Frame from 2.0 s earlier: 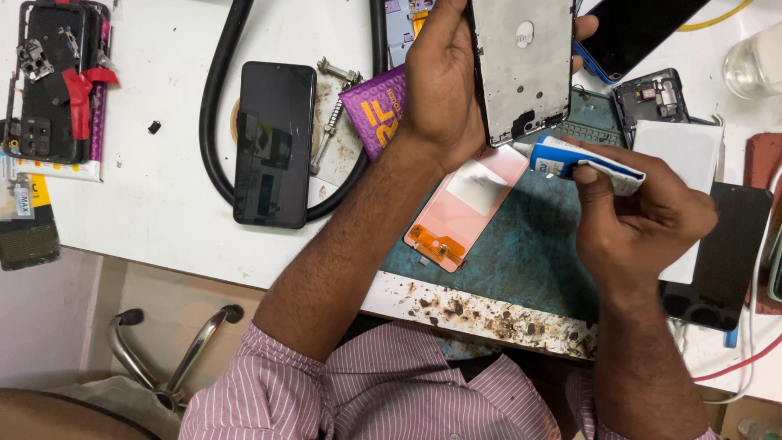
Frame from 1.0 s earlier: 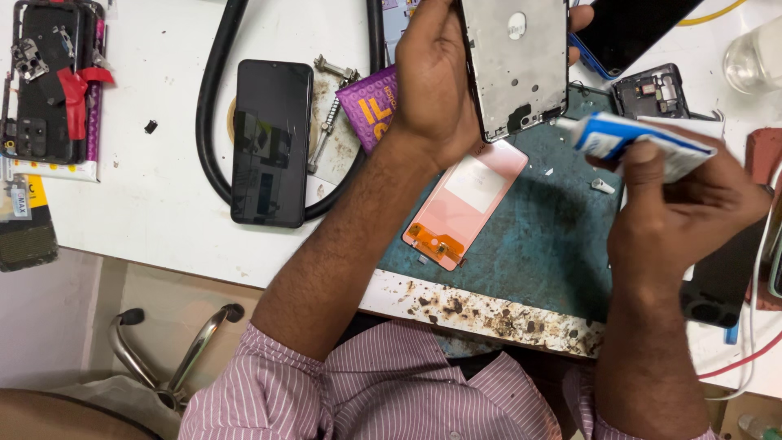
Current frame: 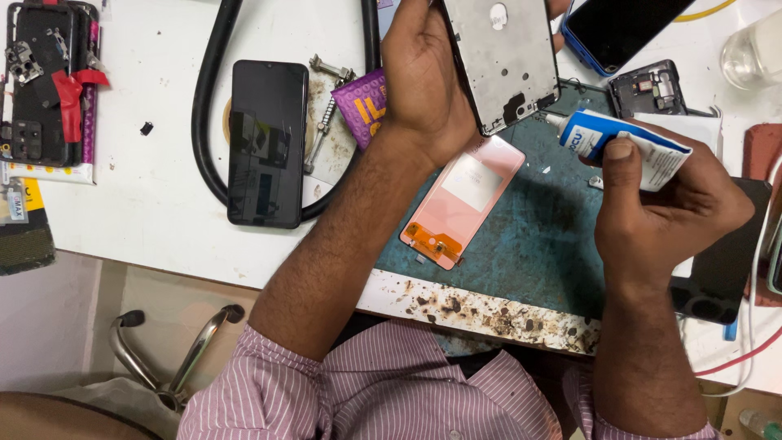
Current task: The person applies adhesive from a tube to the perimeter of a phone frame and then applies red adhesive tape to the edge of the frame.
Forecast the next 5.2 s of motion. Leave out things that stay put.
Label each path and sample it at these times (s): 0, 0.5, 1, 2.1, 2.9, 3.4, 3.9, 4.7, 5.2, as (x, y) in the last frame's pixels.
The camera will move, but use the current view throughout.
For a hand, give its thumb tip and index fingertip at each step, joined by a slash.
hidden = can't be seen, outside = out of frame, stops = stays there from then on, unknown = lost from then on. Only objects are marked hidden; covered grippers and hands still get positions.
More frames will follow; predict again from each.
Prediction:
phone frame: (503, 49) (510, 53) (562, 86) (603, 149) (600, 139) (600, 126) (602, 103) (598, 97) (585, 92)
blue and white glue tube: (621, 145) (589, 163) (626, 159) (669, 132) (651, 142) (639, 142) (630, 144) (611, 151) (595, 157)
left hand: outside outside (506, 16)/(602, 20) (555, 106)/(596, 91) (559, 101)/(596, 69) (560, 74)/(633, 91) (542, 70)/(597, 78) (535, 49)/(626, 51) (522, 42)/(619, 30)
right hand: (624, 138)/(627, 137) (589, 159)/(601, 142) (622, 158)/(643, 136) (666, 140)/(698, 113) (648, 146)/(679, 120) (637, 149)/(664, 125) (629, 160)/(657, 134) (618, 155)/(639, 132) (600, 168)/(622, 146)

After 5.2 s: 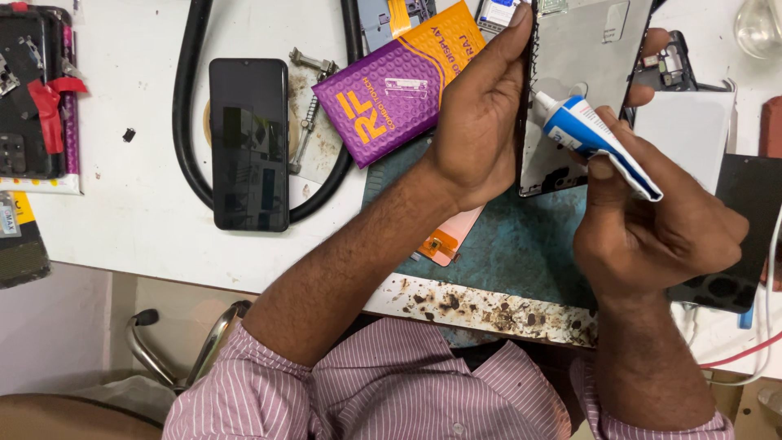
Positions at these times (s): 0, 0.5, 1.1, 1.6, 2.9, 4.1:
phone frame: (584, 71) (573, 69) (550, 68) (535, 62) (507, 56) (590, 101)
blue and white glue tube: (595, 142) (591, 147) (573, 153) (567, 161) (559, 177) (728, 110)
left hand: (513, 19)/outside (500, 9)/outside (473, 6)/outside outside/(539, 14) outside (529, 42)/(623, 54)
right hand: (601, 154)/(624, 129) (597, 146)/(617, 126) (579, 166)/(603, 140) (569, 163)/(589, 142) (562, 170)/(578, 153) (728, 121)/(745, 96)

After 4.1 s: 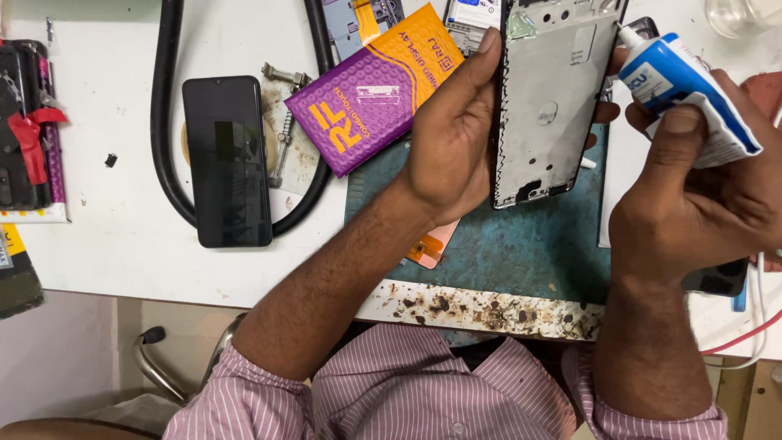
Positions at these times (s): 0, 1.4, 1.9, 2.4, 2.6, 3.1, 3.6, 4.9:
phone frame: (552, 95) (519, 77) (500, 70) (481, 64) (475, 61) (464, 55) (454, 53) (450, 53)
blue and white glue tube: (684, 95) (637, 107) (618, 116) (606, 120) (605, 122) (600, 125) (595, 130) (598, 136)
left hand: (485, 42)/(580, 47) (443, 8)/(542, 13) (413, 7)/(518, 21) outside/(486, 10) outside/(481, 9) outside outside outside
right hand: (685, 107)/(701, 80) (639, 108)/(652, 90) (622, 115)/(639, 93) (610, 121)/(628, 103) (609, 125)/(626, 105) (604, 127)/(619, 105) (595, 136)/(620, 115) (599, 134)/(612, 120)

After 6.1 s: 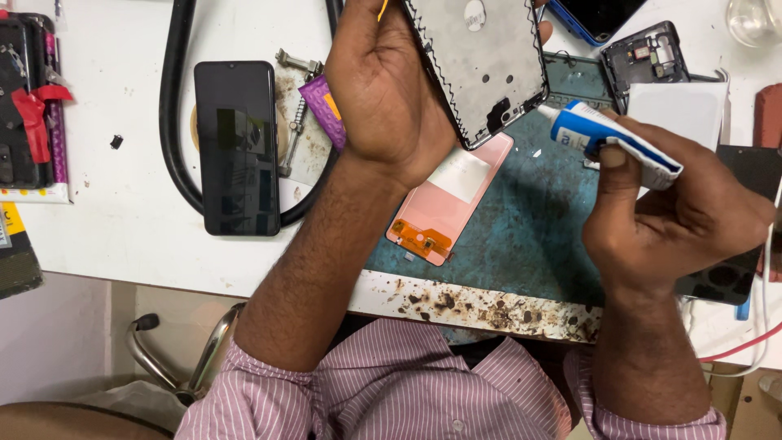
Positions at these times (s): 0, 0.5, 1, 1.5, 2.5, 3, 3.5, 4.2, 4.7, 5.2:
phone frame: (478, 49) (479, 50) (480, 50) (477, 46) (568, 267) (581, 275) (573, 290) (554, 299) (552, 291) (575, 308)
blue and white glue tube: (611, 141) (623, 135) (638, 138) (668, 101) (719, 240) (697, 300) (701, 256) (584, 161) (593, 149) (728, 224)
left hand: outside outside outside outside (478, 230)/(537, 210) (467, 257)/(523, 213) (437, 284)/(503, 263) (480, 309)/(532, 326) (499, 325)/(541, 332) (518, 380)/(572, 365)
right hand: (610, 140)/(630, 126) (622, 125)/(640, 115) (640, 135)/(651, 122) (674, 101)/(684, 90) (747, 263)/(763, 237) (713, 320)/(735, 289) (726, 282)/(742, 239) (610, 168)/(620, 108) (617, 157)/(630, 96) (756, 246)/(768, 211)

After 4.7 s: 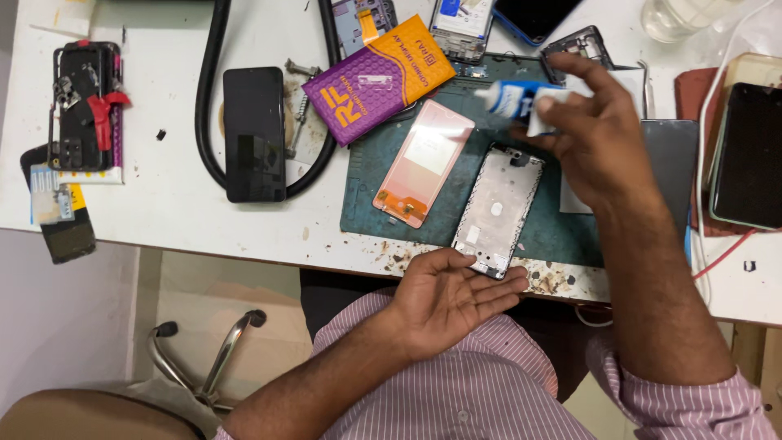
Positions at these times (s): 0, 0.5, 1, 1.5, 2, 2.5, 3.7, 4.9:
phone frame: (497, 210) (516, 222) stops
blue and white glue tube: (525, 103) (639, 155) (626, 190) (613, 191) (607, 183) (601, 183) (594, 182) (562, 186)
small white tube cap: (541, 131) (541, 131) (558, 112) (579, 88) (577, 123) (572, 126) (569, 129) (568, 151)
left hand: (467, 258)/(506, 267) (482, 298)/(533, 293) (561, 132)/(569, 115) (585, 100)/(585, 82) (577, 128)/(583, 119) (571, 133)/(580, 123) (570, 137)/(577, 125) (564, 154)/(575, 132)
right hand: (541, 104)/(549, 60) (660, 166)/(671, 141) (652, 207)/(655, 182) (651, 202)/(642, 177) (641, 186)/(641, 164) (633, 188)/(633, 165) (624, 191)/(623, 170) (602, 178)/(581, 159)

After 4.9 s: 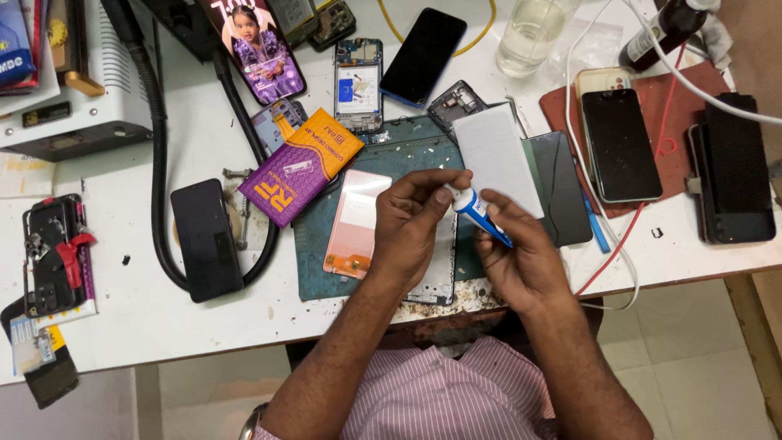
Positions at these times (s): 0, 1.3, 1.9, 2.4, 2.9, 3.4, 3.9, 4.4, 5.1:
blue and white glue tube: (481, 218) (424, 95) (424, 95) (424, 95) (424, 95) (424, 95) (424, 95) (424, 95) hidden
left hand: (450, 194)/(453, 175) (389, 132)/(389, 116) (403, 114)/(409, 94) (385, 126)/(387, 110) (370, 136)/(369, 123) (346, 144)/(341, 133) (429, 160)/(438, 151) (481, 145)/(484, 128) (487, 105)/(526, 65)
right hand: (494, 204)/(479, 192) outside outside outside outside outside outside outside outside

